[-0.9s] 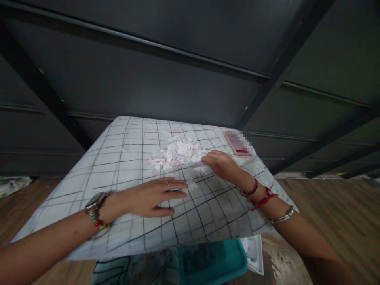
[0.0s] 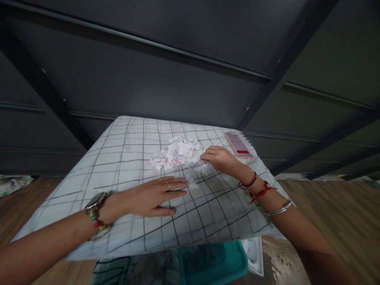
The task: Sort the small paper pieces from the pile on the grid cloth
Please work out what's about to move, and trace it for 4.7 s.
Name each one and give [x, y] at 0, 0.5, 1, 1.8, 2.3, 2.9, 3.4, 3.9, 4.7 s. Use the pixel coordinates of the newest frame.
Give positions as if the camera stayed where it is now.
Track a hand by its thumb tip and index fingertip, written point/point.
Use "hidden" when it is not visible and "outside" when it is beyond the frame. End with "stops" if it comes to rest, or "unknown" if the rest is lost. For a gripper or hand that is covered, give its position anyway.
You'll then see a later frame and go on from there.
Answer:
small translucent pink plastic scraper: [199, 162] [194, 161] [207, 164] [206, 166] [212, 165] [208, 172] [201, 174] [198, 179] [200, 174]
left hand: [173, 216]/[190, 196] [172, 218]/[190, 199] [171, 218]/[189, 198] [172, 216]/[190, 198] [172, 216]/[189, 199] [172, 213]/[188, 199] [172, 213]/[185, 202] [171, 213]/[182, 203] [171, 193]/[178, 188]
right hand: [205, 158]/[202, 161] [202, 158]/[199, 159] [215, 162]/[213, 163] [213, 166]/[211, 167] [220, 167]/[218, 167] [216, 172]/[213, 171] [209, 175]/[207, 176] [207, 179]/[205, 182] [208, 174]/[208, 178]

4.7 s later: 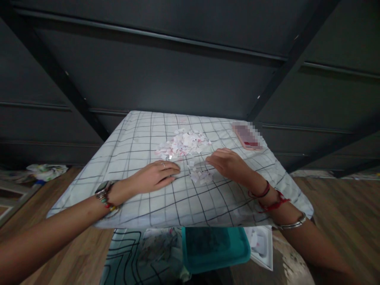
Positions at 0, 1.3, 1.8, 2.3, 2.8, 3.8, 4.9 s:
small translucent pink plastic scraper: [202, 162] [209, 164] [210, 161] [214, 156] [211, 162] [199, 165] [198, 152]
right hand: [210, 162]/[210, 167] [217, 162]/[217, 166] [219, 160]/[219, 164] [221, 156]/[221, 159] [220, 163]/[218, 166] [207, 165]/[207, 168] [205, 151]/[204, 154]

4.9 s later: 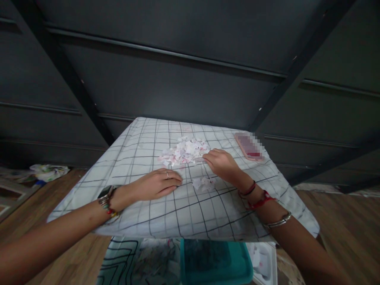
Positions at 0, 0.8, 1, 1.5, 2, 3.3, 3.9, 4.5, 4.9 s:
small translucent pink plastic scraper: [200, 160] [203, 167] [205, 164] [209, 154] [208, 156] [213, 167] [208, 159] [209, 160] [216, 168]
right hand: [207, 159]/[206, 163] [211, 167]/[211, 170] [212, 164]/[211, 166] [216, 154]/[214, 154] [215, 157]/[214, 160] [225, 165]/[221, 168] [217, 161]/[214, 162] [218, 161]/[216, 163] [224, 168]/[222, 170]

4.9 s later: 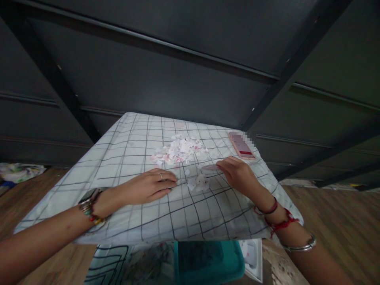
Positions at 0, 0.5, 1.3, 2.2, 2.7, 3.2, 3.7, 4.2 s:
small translucent pink plastic scraper: [211, 168] [208, 167] [202, 179] [204, 182] [184, 181] [171, 183] [156, 202] [132, 238]
small bunch of white paper pieces: [198, 183] [198, 183] [198, 183] [198, 183] [198, 183] [198, 183] [160, 207] [139, 239]
left hand: [170, 191]/[179, 187] [170, 194]/[181, 188] [167, 178]/[173, 174] [153, 203]/[167, 185] [130, 203]/[142, 180] [130, 203]/[141, 182] [130, 200]/[140, 180] [131, 199]/[140, 181]
right hand: [220, 167]/[217, 169] [216, 169]/[213, 170] [209, 176]/[206, 179] [210, 185]/[208, 185] [188, 183]/[189, 183] [178, 189]/[177, 185] [165, 203]/[165, 198] [143, 243]/[144, 237]

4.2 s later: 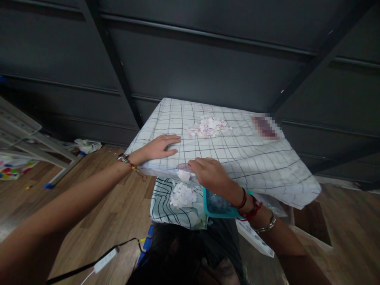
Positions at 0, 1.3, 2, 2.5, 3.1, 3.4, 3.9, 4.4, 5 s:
small translucent pink plastic scraper: [185, 167] [234, 125] [236, 125] [237, 129] [231, 130] [227, 131] stops
left hand: [177, 152]/[182, 143] [205, 131]/[211, 130] [215, 162]/[229, 153] [214, 162]/[229, 153] [214, 163]/[228, 154] [214, 163]/[228, 154] [216, 160]/[226, 154] stops
right hand: [192, 169]/[190, 169] [243, 124]/[238, 125] [242, 123]/[239, 126] [244, 129]/[242, 132] [236, 131]/[234, 133] [231, 133]/[228, 134] stops

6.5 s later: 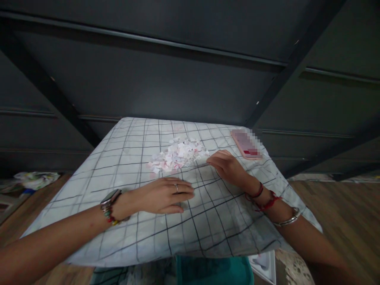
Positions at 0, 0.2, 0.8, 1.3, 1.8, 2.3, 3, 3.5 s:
small translucent pink plastic scraper: [202, 163] [202, 168] [191, 167] [177, 169] [173, 169] [170, 169] [152, 167] [151, 177]
left hand: [184, 214]/[196, 199] [183, 213]/[193, 200] [182, 221]/[184, 216] [150, 154]/[144, 159] [150, 151]/[156, 142] [149, 152]/[157, 146] stops
right hand: [210, 164]/[207, 166] [209, 168]/[207, 171] [197, 166]/[197, 168] [187, 168]/[188, 172] [184, 169]/[186, 173] [179, 170]/[180, 174] [162, 169]/[164, 173] [160, 178]/[163, 184]

